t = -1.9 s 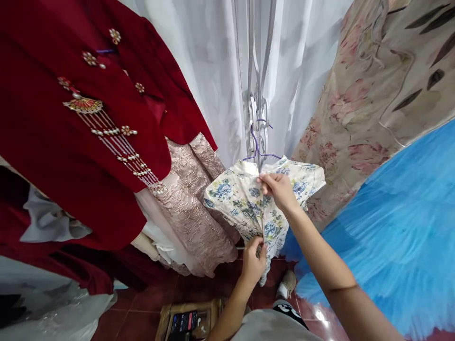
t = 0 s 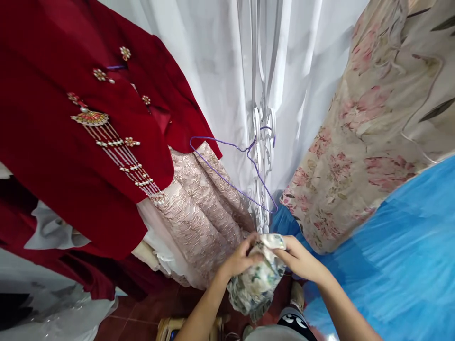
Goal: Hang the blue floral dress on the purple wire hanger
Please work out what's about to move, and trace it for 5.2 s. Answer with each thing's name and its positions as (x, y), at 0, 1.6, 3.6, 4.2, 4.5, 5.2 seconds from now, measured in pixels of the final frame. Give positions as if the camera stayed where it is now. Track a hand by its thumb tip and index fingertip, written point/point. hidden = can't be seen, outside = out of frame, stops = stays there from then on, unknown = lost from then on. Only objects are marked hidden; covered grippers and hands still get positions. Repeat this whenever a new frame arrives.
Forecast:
blue floral dress: (257, 277) (253, 214) (250, 219) (250, 226) (261, 233) (275, 229)
purple wire hanger: (240, 170) (251, 166) (271, 176) stops
left hand: (264, 258)/(264, 245) (206, 164)/(213, 159) (215, 237)/(238, 249) (250, 258)/(247, 251) (268, 266)/(268, 270) (271, 228)/(272, 217)
right hand: (270, 244)/(272, 255) (276, 194)/(274, 194) (265, 235)/(269, 231) (256, 259)/(257, 269) (272, 217)/(278, 225) (280, 175)/(282, 186)

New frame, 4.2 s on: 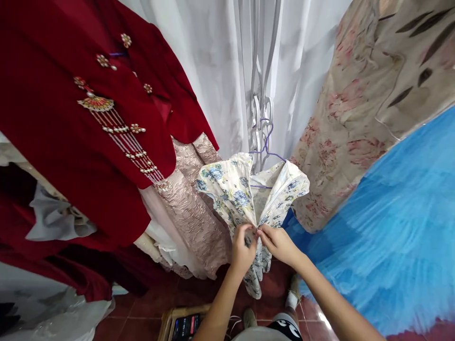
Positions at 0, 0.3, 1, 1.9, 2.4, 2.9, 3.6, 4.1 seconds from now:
blue floral dress: (250, 207) (261, 210) (274, 203) (267, 194) (260, 202) (262, 257) (273, 228) (255, 206)
purple wire hanger: (264, 163) (264, 163) (264, 163) (264, 163) (264, 163) (264, 163) (264, 163) (285, 163)
left hand: (252, 233)/(249, 228) (268, 238)/(268, 242) (271, 203)/(271, 194) (250, 145)/(251, 152) (204, 180)/(203, 184) (266, 221)/(264, 225) (247, 216)/(252, 218) (256, 160)/(255, 164)
right hand: (257, 233)/(259, 241) (271, 195)/(276, 202) (278, 155)/(280, 165) (258, 176)/(260, 185) (266, 211)/(270, 219) (260, 236)/(263, 233) (279, 178)/(278, 178) (268, 197)/(268, 200)

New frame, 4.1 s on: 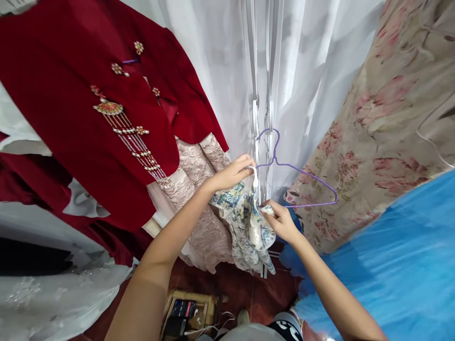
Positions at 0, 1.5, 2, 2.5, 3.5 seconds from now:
blue floral dress: (245, 220) (299, 247) (249, 231) (250, 213) (257, 210)
purple wire hanger: (281, 180) hidden hidden (247, 165) (247, 165)
left hand: (252, 171)/(251, 175) (273, 183)/(274, 183) unknown

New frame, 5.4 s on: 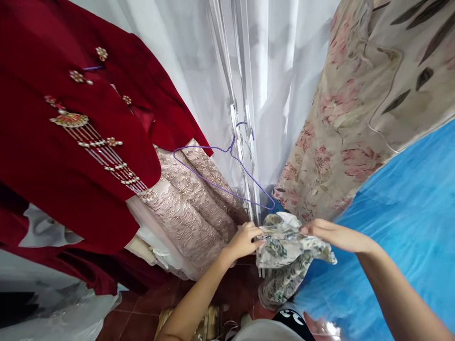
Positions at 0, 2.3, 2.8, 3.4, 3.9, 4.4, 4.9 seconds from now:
blue floral dress: (290, 254) (227, 275) (235, 224) (235, 205) (238, 209) (243, 220) (246, 213)
purple wire hanger: (227, 170) hidden hidden (240, 175) stops
right hand: (303, 231)/(309, 242) (258, 241)/(255, 215) (278, 254)/(274, 241) (244, 225)/(247, 220) (242, 226)/(246, 233) (243, 232)/(249, 233) (251, 239)/(262, 244)

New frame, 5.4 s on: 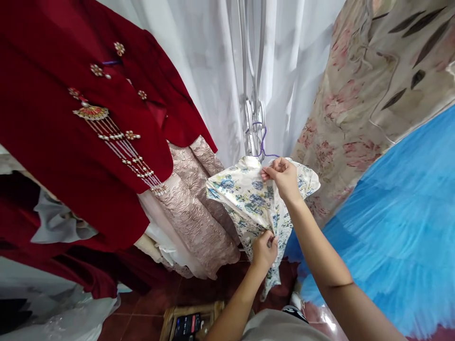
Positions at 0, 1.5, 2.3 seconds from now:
blue floral dress: (262, 208) (261, 206) (282, 247)
left hand: (275, 238)/(274, 245) (200, 190)/(202, 193) (252, 241)/(254, 246)
right hand: (261, 165)/(275, 169) (266, 213)/(273, 216) (315, 215)/(312, 218)

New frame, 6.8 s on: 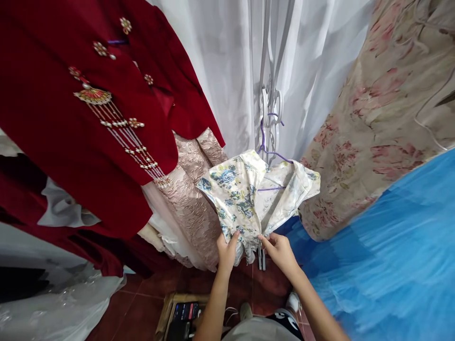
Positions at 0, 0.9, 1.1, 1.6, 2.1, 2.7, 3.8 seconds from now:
blue floral dress: (250, 204) (271, 205) (271, 208) (268, 211) (276, 217) (269, 207) (269, 270)
left hand: (238, 231)/(234, 228) (275, 250)/(275, 252) (272, 254)/(273, 258) (268, 260)/(271, 258) (269, 170)/(267, 177) (200, 188)/(205, 187) (276, 252)/(274, 247)
right hand: (258, 236)/(265, 250) (276, 247)/(270, 255) (280, 224)/(274, 233) (274, 167)/(266, 180) (272, 175)/(267, 187) (254, 226)/(253, 237) (285, 244)/(282, 252)

